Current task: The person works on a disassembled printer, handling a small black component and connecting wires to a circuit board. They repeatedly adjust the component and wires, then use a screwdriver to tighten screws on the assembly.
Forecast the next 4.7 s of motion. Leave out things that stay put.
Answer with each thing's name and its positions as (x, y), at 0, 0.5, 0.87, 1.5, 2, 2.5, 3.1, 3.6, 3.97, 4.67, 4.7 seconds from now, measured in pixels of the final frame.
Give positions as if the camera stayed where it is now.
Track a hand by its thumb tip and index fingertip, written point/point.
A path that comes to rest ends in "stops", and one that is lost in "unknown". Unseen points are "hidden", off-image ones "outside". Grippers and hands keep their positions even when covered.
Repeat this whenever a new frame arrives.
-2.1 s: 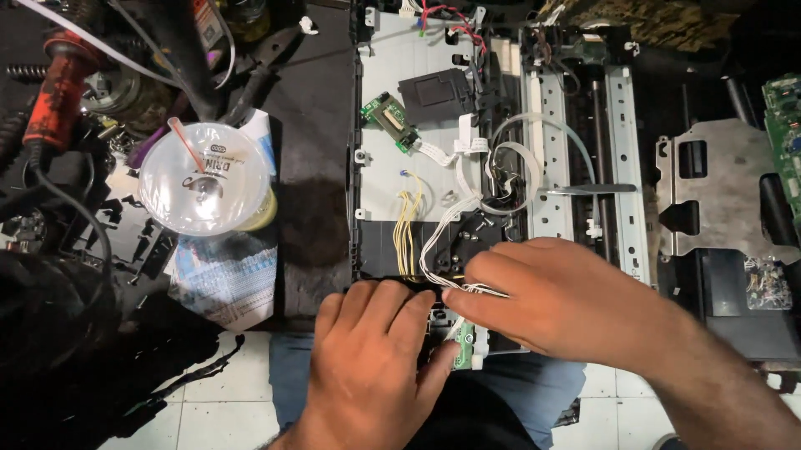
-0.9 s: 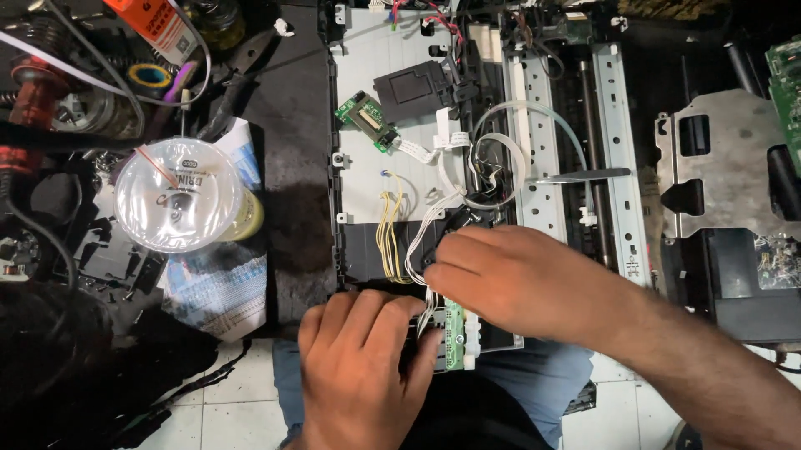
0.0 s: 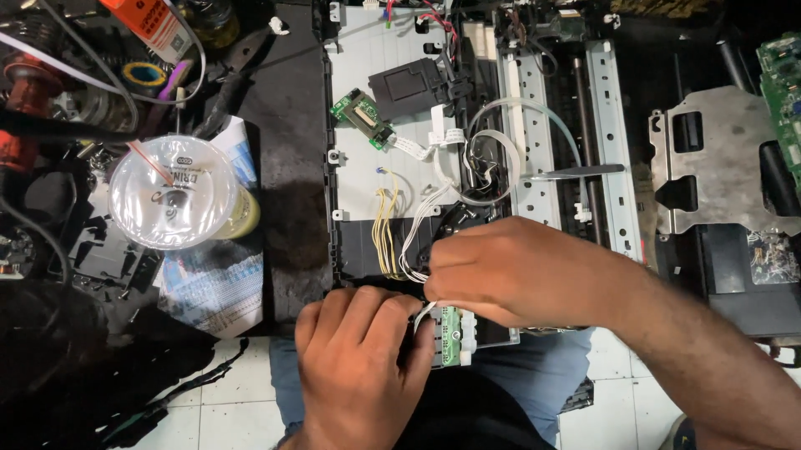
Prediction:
left hand: (428, 312)/(411, 310) (430, 312)/(415, 306) (430, 313)/(416, 307) (428, 318)/(402, 301) (428, 314)/(399, 295) (421, 314)/(395, 284) (410, 310)/(396, 280) (415, 313)/(401, 285) (415, 308)/(403, 316) (434, 311)/(408, 314) (440, 313)/(408, 313)
right hand: (437, 296)/(453, 297) (451, 273)/(454, 286) (458, 272)/(458, 295) (441, 280)/(451, 296) (433, 286)/(460, 296) (447, 279)/(449, 290) (423, 292)/(447, 291) (448, 293)/(451, 298) (454, 309)/(456, 299) (443, 274)/(467, 292) (443, 274)/(462, 293)

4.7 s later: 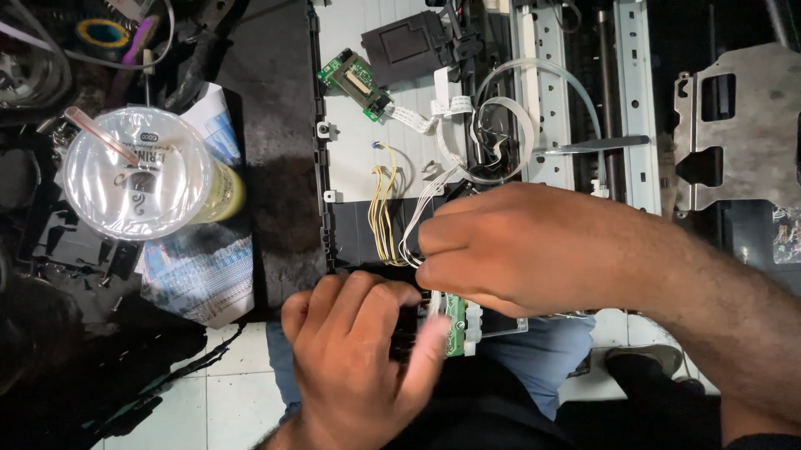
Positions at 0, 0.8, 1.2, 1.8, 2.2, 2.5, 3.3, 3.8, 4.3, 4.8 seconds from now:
left hand: (442, 311)/(407, 310) (424, 308)/(412, 302) (428, 308)/(411, 304) (421, 304)/(414, 311) (420, 302)/(428, 305) (432, 309)/(415, 306) (416, 315)/(403, 291) (415, 312)/(400, 284) (418, 309)/(401, 286) (422, 310)/(401, 284)
right hand: (445, 265)/(466, 286) (474, 252)/(473, 275) (479, 250)/(486, 282) (443, 271)/(467, 290) (453, 261)/(460, 278) (441, 260)/(462, 279) (434, 288)/(436, 286) (431, 280)/(445, 282) (436, 272)/(442, 284) (439, 281)/(455, 288)

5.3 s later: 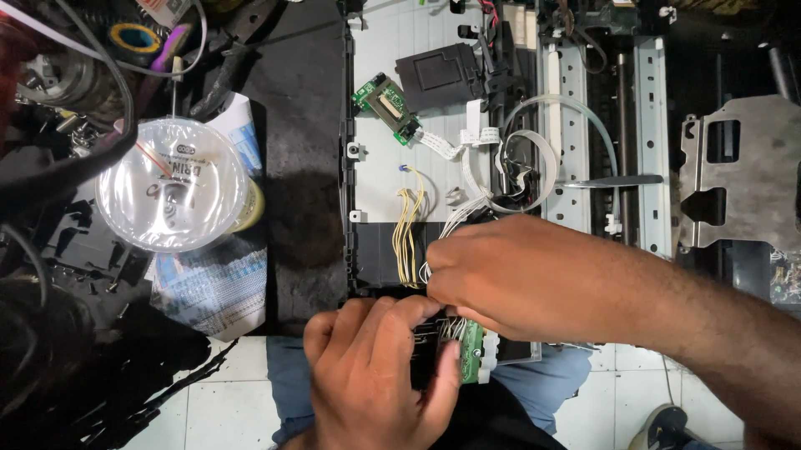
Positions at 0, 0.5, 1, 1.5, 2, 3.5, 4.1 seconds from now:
bundle of white wires: (423, 270) (425, 271) (427, 270) (424, 273) (420, 271) (427, 272) (444, 266)
left hand: (451, 337)/(427, 310) (449, 342)/(425, 308) (439, 344)/(419, 306) (418, 355)/(415, 308) (417, 354)/(416, 303) (421, 352)/(418, 307) (451, 345)/(421, 270)
right hand: (450, 300)/(480, 311) (458, 305)/(490, 317) (450, 309)/(486, 310) (454, 291)/(476, 301) (437, 304)/(472, 304) (458, 300)/(478, 305) (467, 332)/(452, 341)

